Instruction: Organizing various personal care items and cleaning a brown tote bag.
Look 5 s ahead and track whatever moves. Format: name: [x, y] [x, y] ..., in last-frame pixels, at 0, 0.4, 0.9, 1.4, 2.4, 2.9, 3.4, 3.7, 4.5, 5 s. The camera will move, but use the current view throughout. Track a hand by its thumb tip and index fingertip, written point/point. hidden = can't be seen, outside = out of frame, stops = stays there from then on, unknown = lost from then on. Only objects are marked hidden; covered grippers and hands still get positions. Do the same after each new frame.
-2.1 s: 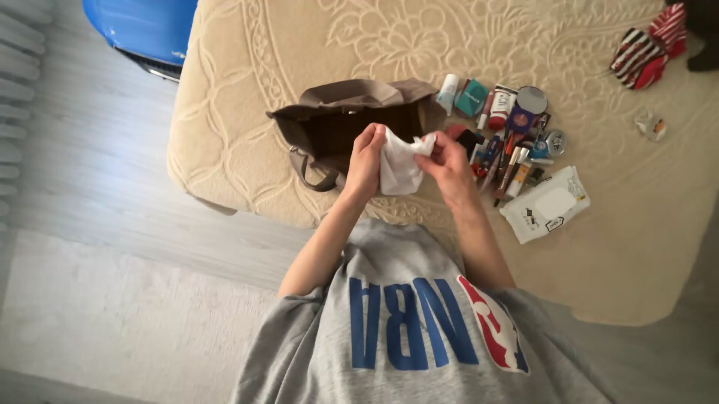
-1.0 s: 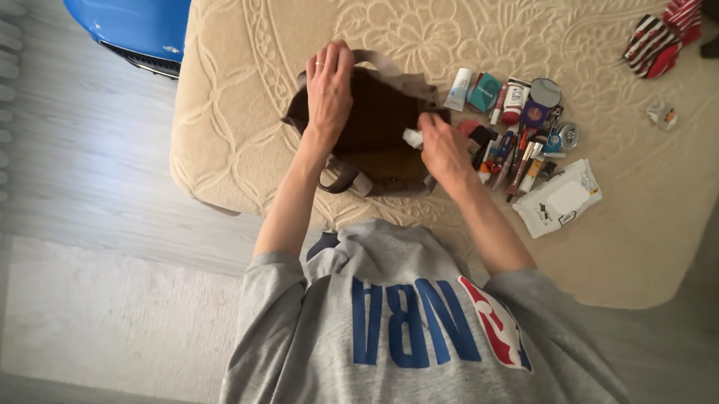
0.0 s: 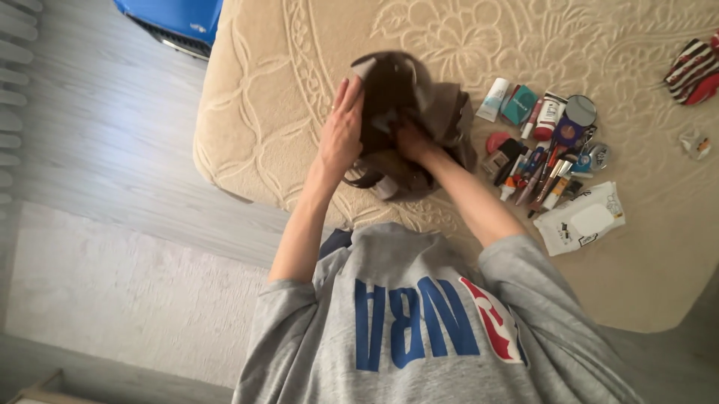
brown tote bag with mustard lining: [404, 126] [409, 133] [406, 130] [421, 117] [411, 133] [415, 145] [437, 146] [415, 129] stops
white wet wipe: [385, 121] [400, 115] [422, 105] [450, 92] hidden hidden hidden [440, 119] [426, 135] [436, 129]
left hand: [343, 133]/[360, 85] [349, 135]/[369, 91] [351, 132]/[368, 84] [341, 141]/[365, 91] [351, 149]/[371, 99] [413, 98]/[452, 69] [423, 78]/[429, 76] [400, 105]/[388, 65] [436, 89]/[451, 53] [411, 80]/[410, 70]
right hand: [393, 132]/[387, 121] [365, 132]/[360, 118] [365, 120]/[362, 109] [413, 96]/[413, 91] [407, 127]/[404, 112] [419, 136]/[412, 111] [465, 127]/[464, 90] [458, 121]/[453, 118] [439, 146]/[437, 144] [446, 136]/[448, 134]

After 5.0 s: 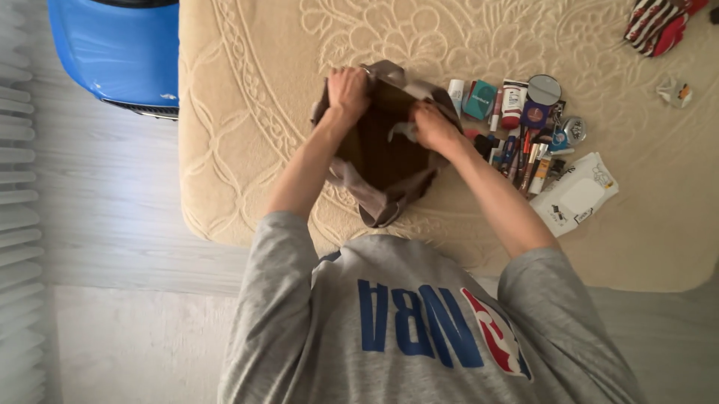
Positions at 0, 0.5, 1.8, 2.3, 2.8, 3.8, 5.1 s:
brown tote bag with mustard lining: [384, 140] [382, 145] [366, 129] [377, 124] [366, 111] [370, 139] [363, 165]
white wet wipe: [402, 131] [387, 127] [419, 111] [428, 107] [413, 111] hidden [410, 165]
left hand: [363, 94]/[359, 85] [378, 86]/[379, 85] [369, 81]/[331, 43] [346, 188]/[352, 165] [362, 180]/[373, 163] [344, 202]/[337, 201] [301, 154]/[313, 149]
right hand: [414, 135]/[416, 133] [389, 131]/[396, 121] [414, 106]/[408, 92] [423, 100]/[413, 91] [416, 105]/[411, 100] [360, 154]/[371, 122] [393, 176]/[384, 156]

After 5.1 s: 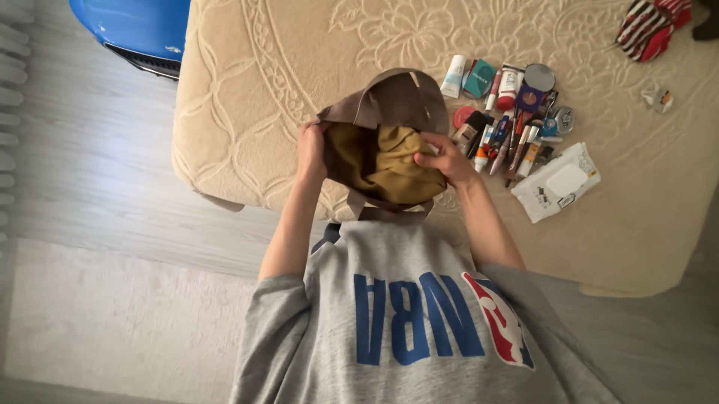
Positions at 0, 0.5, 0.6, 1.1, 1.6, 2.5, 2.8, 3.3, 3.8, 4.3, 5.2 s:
brown tote bag with mustard lining: [384, 144] [396, 150] [402, 149] [396, 163] [388, 175] [387, 195] [388, 196] [377, 204] [381, 194] [400, 196] [383, 183]
white wet wipe: [433, 149] [452, 160] [448, 159] hidden hidden [440, 190] [437, 199] hidden hidden hidden hidden
left hand: [323, 125]/[335, 123] [351, 122]/[362, 121] [357, 122]/[368, 121] [362, 137]/[374, 129] [359, 145]/[375, 146] [371, 167]/[373, 142] [378, 149]/[379, 148] [402, 149]/[394, 166] [366, 140]/[353, 121] [374, 182]/[373, 182] [394, 163]/[393, 155]
right hand: [415, 158]/[407, 137] [423, 155]/[438, 148] [429, 156]/[451, 143] [398, 169]/[395, 157] [406, 176]/[402, 170] [431, 183]/[431, 190] [416, 200]/[430, 204] [410, 187]/[418, 171] [429, 160]/[421, 159] [452, 153]/[437, 163] [395, 189]/[396, 187]

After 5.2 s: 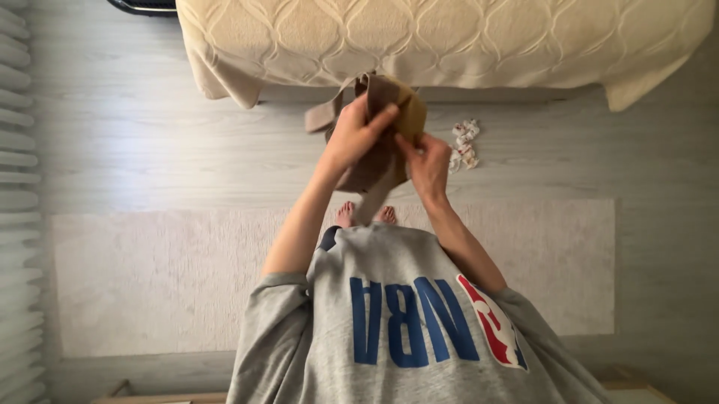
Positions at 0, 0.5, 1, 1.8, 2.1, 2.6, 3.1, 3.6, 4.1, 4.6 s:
brown tote bag with mustard lining: [384, 132] [406, 135] [420, 125] [402, 136] [406, 126] [404, 122] [398, 142] [392, 144] [398, 120] [405, 96]
white wet wipe: hidden hidden [457, 138] [462, 140] [464, 141] [469, 144] [459, 137] [448, 130] [439, 123] [469, 130]
left hand: [393, 108]/[392, 96] [368, 120]/[378, 114] [387, 143]/[354, 132] [389, 86]/[397, 97] [388, 94]/[335, 67] [353, 85]/[368, 94] [375, 105]/[383, 100] [363, 122]/[378, 115] [407, 154]/[397, 127] [409, 158]/[417, 141]
right hand: [399, 137]/[401, 134] [421, 122]/[433, 119] [457, 96]/[447, 111] [426, 166]/[445, 142] [436, 119]/[462, 141] [467, 107]/[477, 127] [489, 100]/[503, 97] [421, 135]/[422, 118] [418, 113]/[429, 121] [467, 96]/[459, 100]

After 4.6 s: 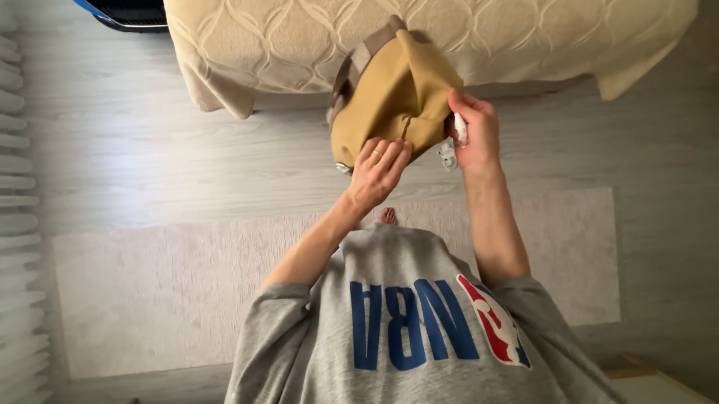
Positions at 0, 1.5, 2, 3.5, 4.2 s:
brown tote bag with mustard lining: [393, 99] [403, 147] [408, 148] [410, 168] [398, 168]
white wet wipe: [460, 128] hidden hidden hidden [433, 81]
left hand: [402, 160]/[408, 142] [383, 124]/[389, 131] [415, 130]/[405, 92] [397, 122]/[407, 134] [377, 127]/[382, 150]
right hand: [454, 95]/[447, 100] [437, 130]/[437, 131] [450, 121]/[448, 137] [447, 142]/[414, 129] [435, 95]/[425, 91]

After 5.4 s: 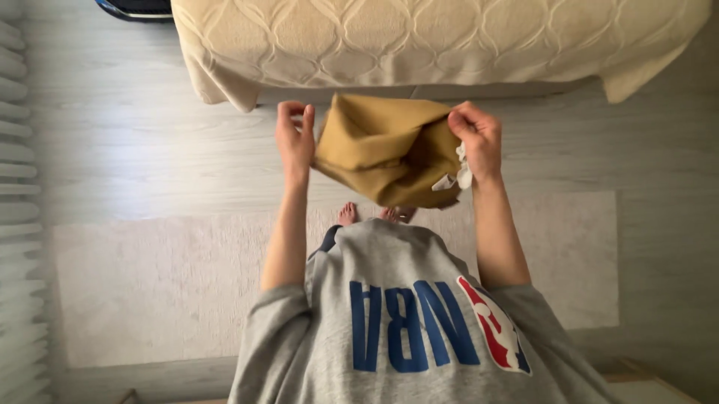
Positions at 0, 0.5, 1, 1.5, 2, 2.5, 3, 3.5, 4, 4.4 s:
brown tote bag with mustard lining: [388, 151] [400, 151] [403, 140] [399, 166] [390, 154] [397, 141] [409, 154] [413, 156] [408, 179] [401, 173]
white wet wipe: [463, 166] [468, 120] [445, 155] [448, 146] [450, 136] [442, 175] hidden hidden hidden hidden
left hand: [311, 104]/[310, 110] [399, 121]/[386, 134] [372, 113]/[383, 129] [406, 132]/[397, 128] [383, 109]/[383, 114] [342, 97]/[359, 105] [398, 124]/[385, 124] [402, 125]/[402, 132] [410, 143]/[405, 155] [396, 115]/[401, 143]
right hand: [451, 111]/[452, 123] [431, 109]/[456, 96] [432, 122]/[433, 124] [416, 139]/[420, 139] [419, 123]/[452, 116] [442, 132]/[431, 126] [432, 130]/[426, 115] [427, 129]/[428, 119] [433, 140]/[416, 144] [400, 164]/[407, 163]

